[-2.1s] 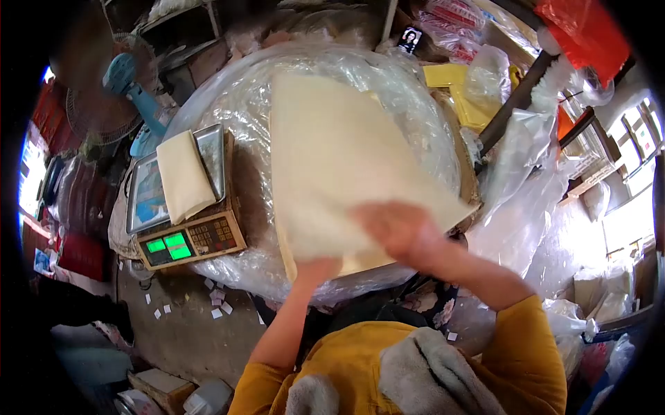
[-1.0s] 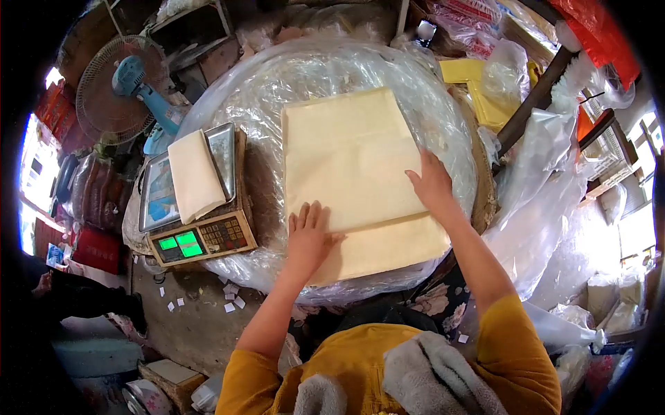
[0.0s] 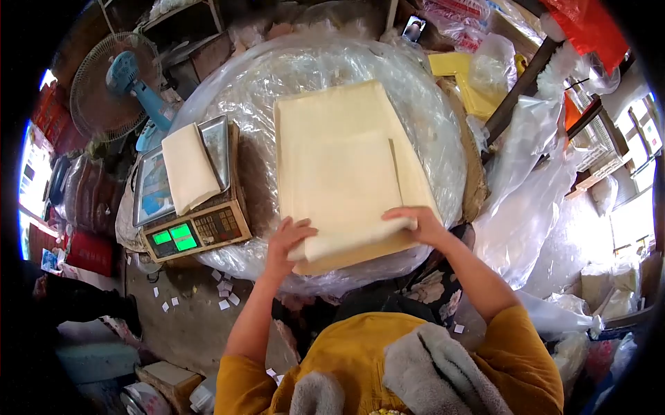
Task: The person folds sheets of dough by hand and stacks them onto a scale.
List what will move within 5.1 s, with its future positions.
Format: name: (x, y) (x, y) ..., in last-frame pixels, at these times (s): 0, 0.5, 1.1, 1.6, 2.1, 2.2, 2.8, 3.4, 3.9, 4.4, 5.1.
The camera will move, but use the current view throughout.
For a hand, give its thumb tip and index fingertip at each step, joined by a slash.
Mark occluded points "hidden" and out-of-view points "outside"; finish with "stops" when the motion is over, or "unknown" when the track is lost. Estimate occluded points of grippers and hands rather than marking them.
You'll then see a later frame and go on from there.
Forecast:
pale yellow dough sheet: (348, 197) (347, 188) (350, 175) (313, 189) (185, 161) stops
left hand: (309, 250)/(311, 229) (320, 227)/(322, 202) (328, 181)/(308, 163) (319, 217)/(303, 189) (175, 178)/(171, 166) (175, 175)/(176, 171) (284, 251)/(256, 229) (314, 249)/(299, 241) (318, 254)/(311, 236) (339, 219)/(329, 199) (340, 205)/(319, 176)
right hand: (397, 230)/(389, 218) (374, 217)/(373, 171) (381, 168)/(391, 157) (346, 230)/(345, 208) (353, 233)/(345, 212) (352, 234)/(343, 212) (323, 265)/(325, 264) (322, 250)/(335, 242) (331, 222)/(343, 214) (348, 149)/(347, 140) (380, 216)/(368, 201)

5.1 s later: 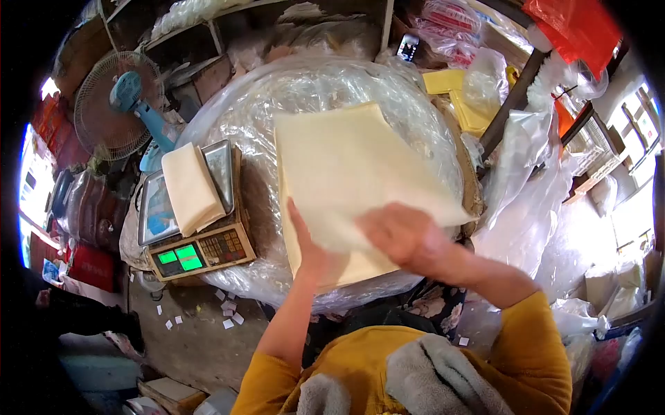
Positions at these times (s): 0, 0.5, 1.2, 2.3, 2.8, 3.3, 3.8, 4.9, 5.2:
pale yellow dough sheet: (359, 182) (353, 205) (347, 187) (343, 201) (346, 197) (353, 192) (325, 209) (189, 184) (189, 184)
pale yellow dough sheet: hidden hidden hidden hidden hidden hidden (358, 171) (358, 171) (349, 195)
left hand: (341, 226)/(320, 199) (293, 249)/(294, 238) (340, 233)/(320, 206) (308, 247)/(303, 235) (309, 233)/(315, 216) (328, 198)/(311, 179) (321, 218)/(298, 203) (278, 258)/(261, 241) (298, 271)/(287, 251)
right hand: (378, 237)/(366, 223) (458, 239)/(442, 222) (388, 168)/(398, 149) (392, 228)/(391, 221) (379, 232)/(371, 191) (381, 184)/(393, 182) (355, 227)/(359, 207) (335, 279)/(337, 276) (335, 254)/(339, 254)

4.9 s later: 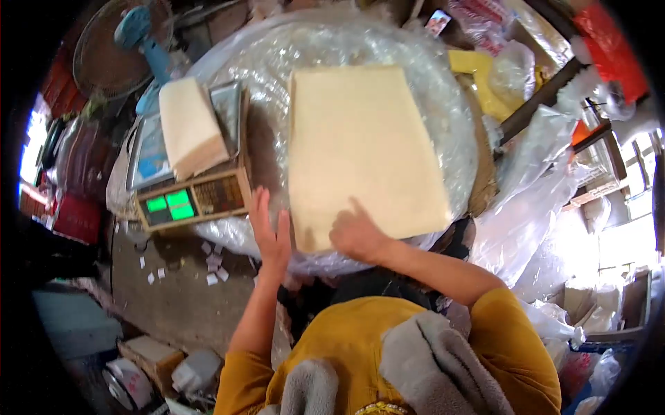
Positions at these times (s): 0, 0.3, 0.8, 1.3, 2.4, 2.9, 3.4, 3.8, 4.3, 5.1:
pale yellow dough sheet: (362, 154) (368, 152) (367, 145) (394, 120) (362, 148) (371, 147) (367, 168) (366, 158) (363, 154) (363, 162)
left hand: (283, 212)/(267, 191) (302, 228)/(293, 204) (365, 204)/(350, 173) (362, 209)/(352, 184) (344, 193)/(333, 166) (312, 194)/(320, 178) (318, 221)/(323, 194) (343, 204)/(337, 169) (315, 157)/(309, 152) (350, 166)/(332, 152)
right hand: (340, 241)/(343, 238) (347, 214)/(350, 213) (386, 151)/(388, 152) (431, 165)/(412, 143) (418, 147)/(428, 130) (371, 179)/(366, 153) (404, 208)/(399, 196) (398, 179)/(411, 150) (412, 156)/(412, 158) (403, 155)/(418, 146)

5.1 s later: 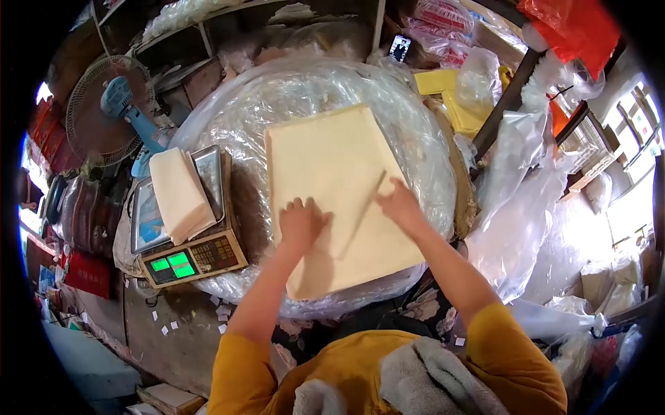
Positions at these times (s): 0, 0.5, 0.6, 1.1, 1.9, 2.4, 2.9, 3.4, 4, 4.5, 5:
pale yellow dough sheet: (341, 207) (258, 179) (198, 162) (174, 185) (179, 189) stops
pale yellow dough sheet: hidden (334, 197) (334, 197) (334, 197) (334, 197) (341, 199) (338, 200) (332, 203) (338, 200) (378, 60) (345, 202)
left hand: (327, 214)/(310, 203) (256, 226)/(222, 190) (196, 204)/(166, 177) (165, 206)/(161, 188) (271, 265)/(261, 245) (289, 285)/(283, 285) (286, 274)/(286, 278) (290, 273)/(289, 274) (317, 249)/(298, 225) (339, 241)/(321, 219) (308, 250)/(318, 238)
right hand: (377, 195)/(392, 182) (330, 217)/(333, 200) (337, 225)/(339, 210) (362, 246)/(357, 237) (370, 259)/(364, 253) (365, 262)/(359, 257) (354, 257)/(348, 251) (314, 275)/(313, 264) (320, 275)/(320, 244) (409, 6)/(404, 4) (375, 255)/(359, 241)

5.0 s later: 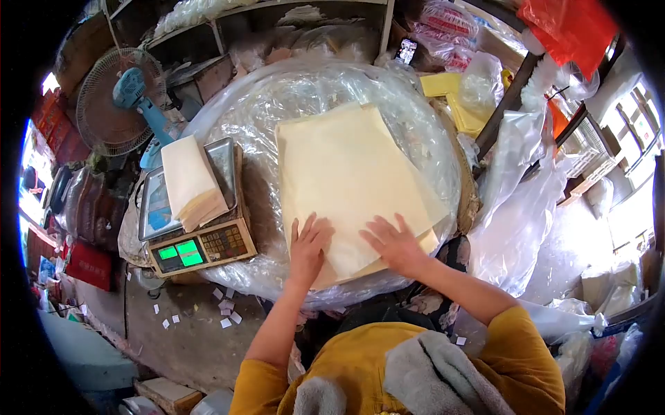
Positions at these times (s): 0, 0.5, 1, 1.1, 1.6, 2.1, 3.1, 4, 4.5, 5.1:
pale yellow dough sheet: (353, 195) (356, 212) (343, 190) (345, 191) (352, 184) (345, 206) (351, 188) (325, 213) (188, 173) (188, 177)
left hand: (317, 239)/(328, 227) (296, 231)/(297, 228) (340, 235)/(323, 210) (338, 236)/(322, 210) (304, 218)/(299, 192) (312, 246)/(304, 227) (333, 196)/(315, 177) (325, 236)/(311, 211) (173, 193)/(170, 175) (225, 240)/(210, 225)
right hand: (382, 244)/(367, 230) (430, 211)/(429, 201) (388, 176)/(396, 156) (382, 191)/(383, 170) (350, 217)/(332, 193) (391, 219)/(392, 216) (380, 182)/(392, 177) (346, 245)/(345, 223) (372, 256)/(368, 234) (337, 278)/(333, 271)

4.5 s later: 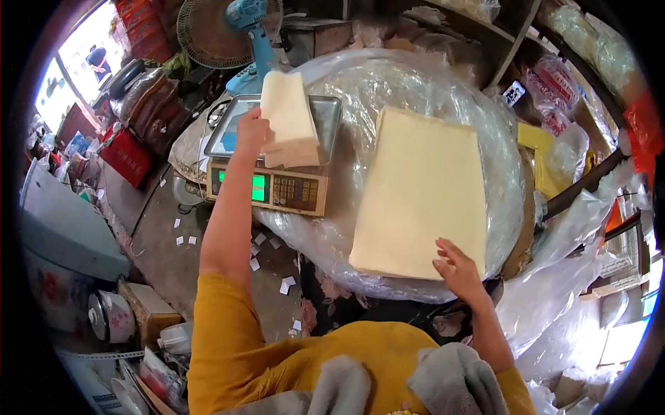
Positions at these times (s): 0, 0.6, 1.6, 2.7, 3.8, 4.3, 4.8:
pale yellow dough sheet: (424, 192) (424, 192) (470, 153) (436, 191) (433, 198) (426, 200) (422, 206)
left hand: (265, 124)/(267, 106) (307, 190)/(300, 170) (409, 247)/(409, 221) (377, 176)/(370, 163) (373, 203)/(345, 171) (395, 220)/(391, 191) (381, 212)/(382, 200)
right hand: (436, 263)/(439, 243) (394, 270)/(393, 262) (499, 154)/(494, 148) (486, 196)/(487, 193) (450, 232)/(440, 214) (456, 230)/(465, 223) (457, 243)/(460, 218)

